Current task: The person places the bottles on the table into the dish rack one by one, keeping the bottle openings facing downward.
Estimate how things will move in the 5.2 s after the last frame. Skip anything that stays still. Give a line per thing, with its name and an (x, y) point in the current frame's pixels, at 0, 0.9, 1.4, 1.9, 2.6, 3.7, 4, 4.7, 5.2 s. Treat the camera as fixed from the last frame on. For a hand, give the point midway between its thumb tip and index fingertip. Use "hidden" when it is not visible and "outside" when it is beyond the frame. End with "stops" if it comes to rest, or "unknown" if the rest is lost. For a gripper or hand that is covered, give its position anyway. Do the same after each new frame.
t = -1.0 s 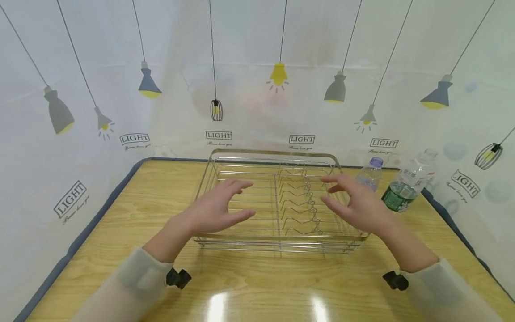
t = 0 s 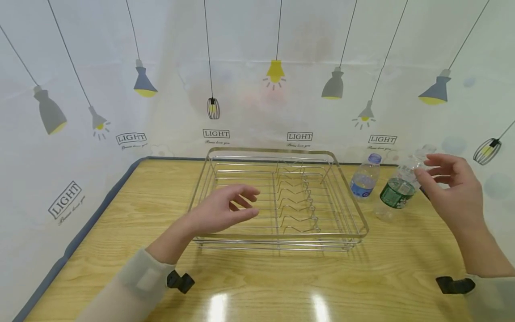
clear bottle with green label: (399, 191) (399, 191) (398, 190) (391, 182) (351, 179) (296, 198) (294, 198) (278, 191) (279, 184)
left hand: (260, 202) (258, 205) (258, 204) (259, 202) (257, 194) (274, 193) (274, 195) (254, 189) (256, 189)
right hand: (413, 164) (402, 179) (400, 177) (387, 169) (338, 176) (284, 198) (282, 200) (309, 186) (311, 169)

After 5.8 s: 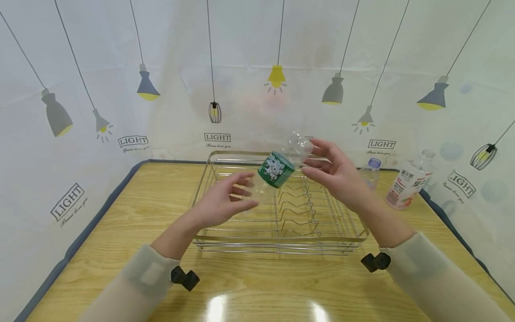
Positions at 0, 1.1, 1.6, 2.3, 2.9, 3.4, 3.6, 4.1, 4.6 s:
clear bottle with green label: (274, 173) (272, 170) (273, 168) (279, 143) (264, 128) (240, 128) (234, 129) (224, 142) (222, 153)
left hand: (258, 186) (266, 185) (260, 188) (227, 192) (210, 204) (211, 211) stops
right hand: (305, 155) (275, 166) (276, 165) (283, 142) (269, 128) (245, 126) (239, 128) (230, 140) (228, 151)

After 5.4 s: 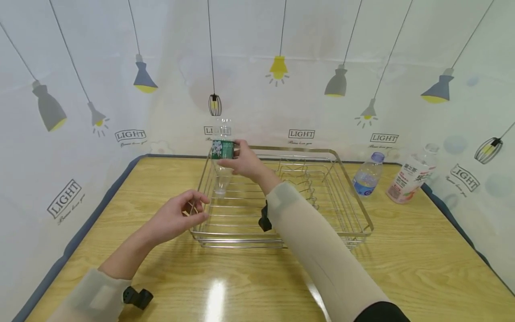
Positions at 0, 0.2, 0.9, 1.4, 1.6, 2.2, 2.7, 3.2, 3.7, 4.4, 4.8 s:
right hand: (228, 152) (230, 154) (230, 155) (236, 139) (239, 131) (271, 126) (305, 139) (353, 147) (407, 158) (422, 171) (415, 170)

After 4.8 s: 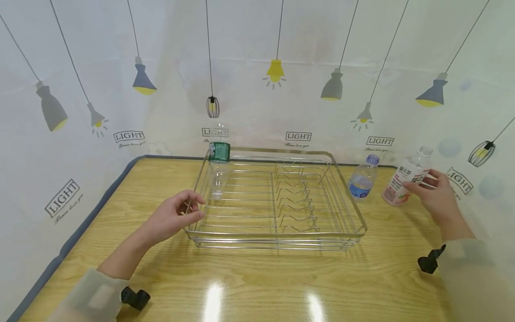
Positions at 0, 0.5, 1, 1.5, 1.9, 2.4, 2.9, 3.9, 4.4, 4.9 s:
pink and white tea bottle: (406, 178) (408, 177) (416, 167) (396, 158) (357, 160) (326, 172) (306, 185) (297, 196) (290, 191) (292, 181)
left hand: (207, 207) (207, 207) (207, 206) (205, 204) (199, 199) (220, 185) (254, 181) (280, 196) (269, 196) (270, 193)
right hand: (410, 173) (406, 176) (410, 165) (389, 158) (355, 158) (324, 171) (304, 187) (291, 198) (302, 184) (307, 172)

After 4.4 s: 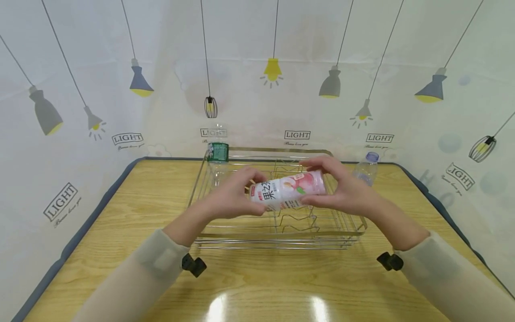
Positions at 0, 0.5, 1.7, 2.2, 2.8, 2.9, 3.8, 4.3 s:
pink and white tea bottle: (286, 191) (287, 181) (274, 166) (273, 165) (271, 149) (272, 143) (259, 123) (246, 124)
left hand: (267, 196) (268, 192) (267, 172) (267, 172) (248, 172) (240, 174) (205, 199) (207, 203)
right hand: (301, 183) (305, 171) (278, 166) (274, 165) (274, 150) (274, 145) (263, 123) (251, 125)

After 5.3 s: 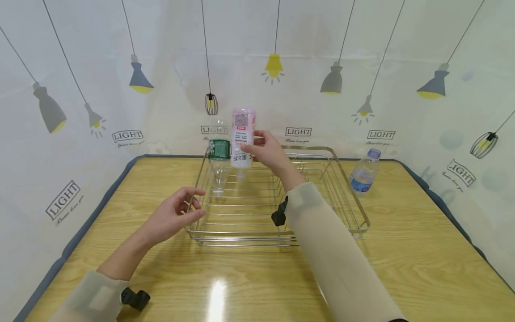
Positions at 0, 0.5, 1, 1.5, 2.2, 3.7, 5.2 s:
pink and white tea bottle: (242, 141) (242, 151) stops
right hand: (247, 140) (246, 150) (248, 150) (247, 152) (249, 148) (353, 126) (368, 165)

